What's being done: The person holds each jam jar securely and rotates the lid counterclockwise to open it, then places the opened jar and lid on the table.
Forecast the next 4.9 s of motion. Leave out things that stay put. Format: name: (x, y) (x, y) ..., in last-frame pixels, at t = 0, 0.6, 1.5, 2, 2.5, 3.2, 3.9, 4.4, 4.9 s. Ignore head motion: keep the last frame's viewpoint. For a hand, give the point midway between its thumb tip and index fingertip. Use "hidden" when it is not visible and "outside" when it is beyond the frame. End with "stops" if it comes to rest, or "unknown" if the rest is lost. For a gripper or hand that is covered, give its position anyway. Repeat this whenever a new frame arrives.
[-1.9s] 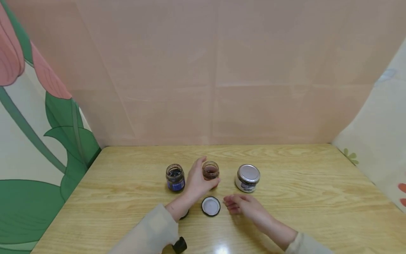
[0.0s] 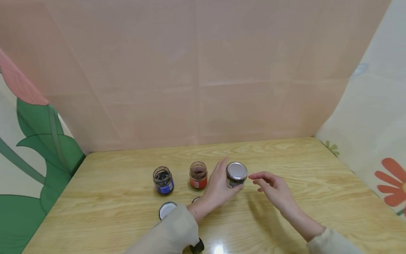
large jam jar with white and blue label: (236, 180) (236, 180) (237, 181) (239, 180) (240, 182) (238, 184) (244, 192) (249, 196) (249, 203)
large silver lid: (237, 171) (236, 170) (238, 173) (242, 173) (246, 174) (243, 175) (250, 182) (254, 186) (254, 189)
left hand: (243, 170) (242, 176) (245, 181) (248, 182) (251, 184) (249, 186) (255, 192) (260, 202) (257, 207)
right hand: (260, 178) (260, 179) (261, 178) (260, 175) (253, 175) (249, 174) (252, 180) (253, 185) (254, 188)

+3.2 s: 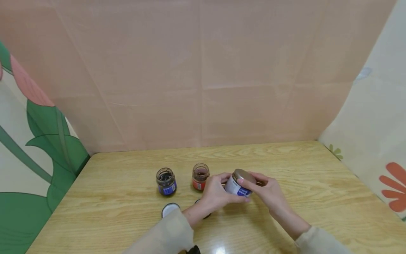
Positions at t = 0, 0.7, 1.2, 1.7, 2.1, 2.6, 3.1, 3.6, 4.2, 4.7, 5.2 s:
large jam jar with white and blue label: (240, 186) (246, 193) (251, 197) (251, 204) (248, 208) (241, 191) (241, 191) (243, 194) (244, 202) (239, 190) (240, 192)
large silver lid: (245, 177) (252, 184) (256, 187) (256, 191) (254, 194) (246, 180) (247, 181) (249, 184) (250, 188) (245, 180) (246, 182)
left hand: (251, 188) (257, 194) (262, 203) (259, 209) (254, 208) (255, 193) (254, 193) (255, 198) (253, 206) (253, 192) (253, 196)
right hand: (251, 176) (254, 182) (255, 187) (256, 189) (256, 191) (255, 178) (252, 180) (254, 183) (254, 185) (251, 178) (251, 181)

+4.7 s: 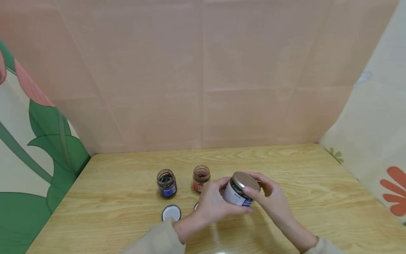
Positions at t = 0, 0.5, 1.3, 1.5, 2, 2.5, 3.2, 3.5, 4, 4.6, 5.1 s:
large jam jar with white and blue label: (240, 193) (241, 195) (243, 205) (241, 195) (235, 184) (234, 187) (233, 197) (233, 197) (235, 196) (233, 195) (233, 189)
large silver lid: (246, 182) (247, 185) (248, 191) (246, 181) (240, 174) (240, 177) (240, 181) (242, 177) (249, 173) (252, 173) (258, 176)
left hand: (253, 194) (254, 199) (251, 208) (251, 199) (248, 188) (246, 191) (239, 201) (240, 201) (242, 199) (241, 198) (243, 191)
right hand: (252, 181) (252, 184) (255, 188) (250, 177) (248, 175) (248, 179) (247, 181) (250, 177) (263, 172) (264, 170) (271, 172)

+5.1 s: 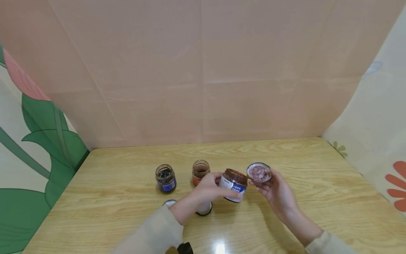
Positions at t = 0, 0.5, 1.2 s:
large silver lid: (259, 172) (266, 177) (260, 195)
left hand: (244, 187) (246, 180) (245, 178)
right hand: (273, 168) (281, 173) (271, 193)

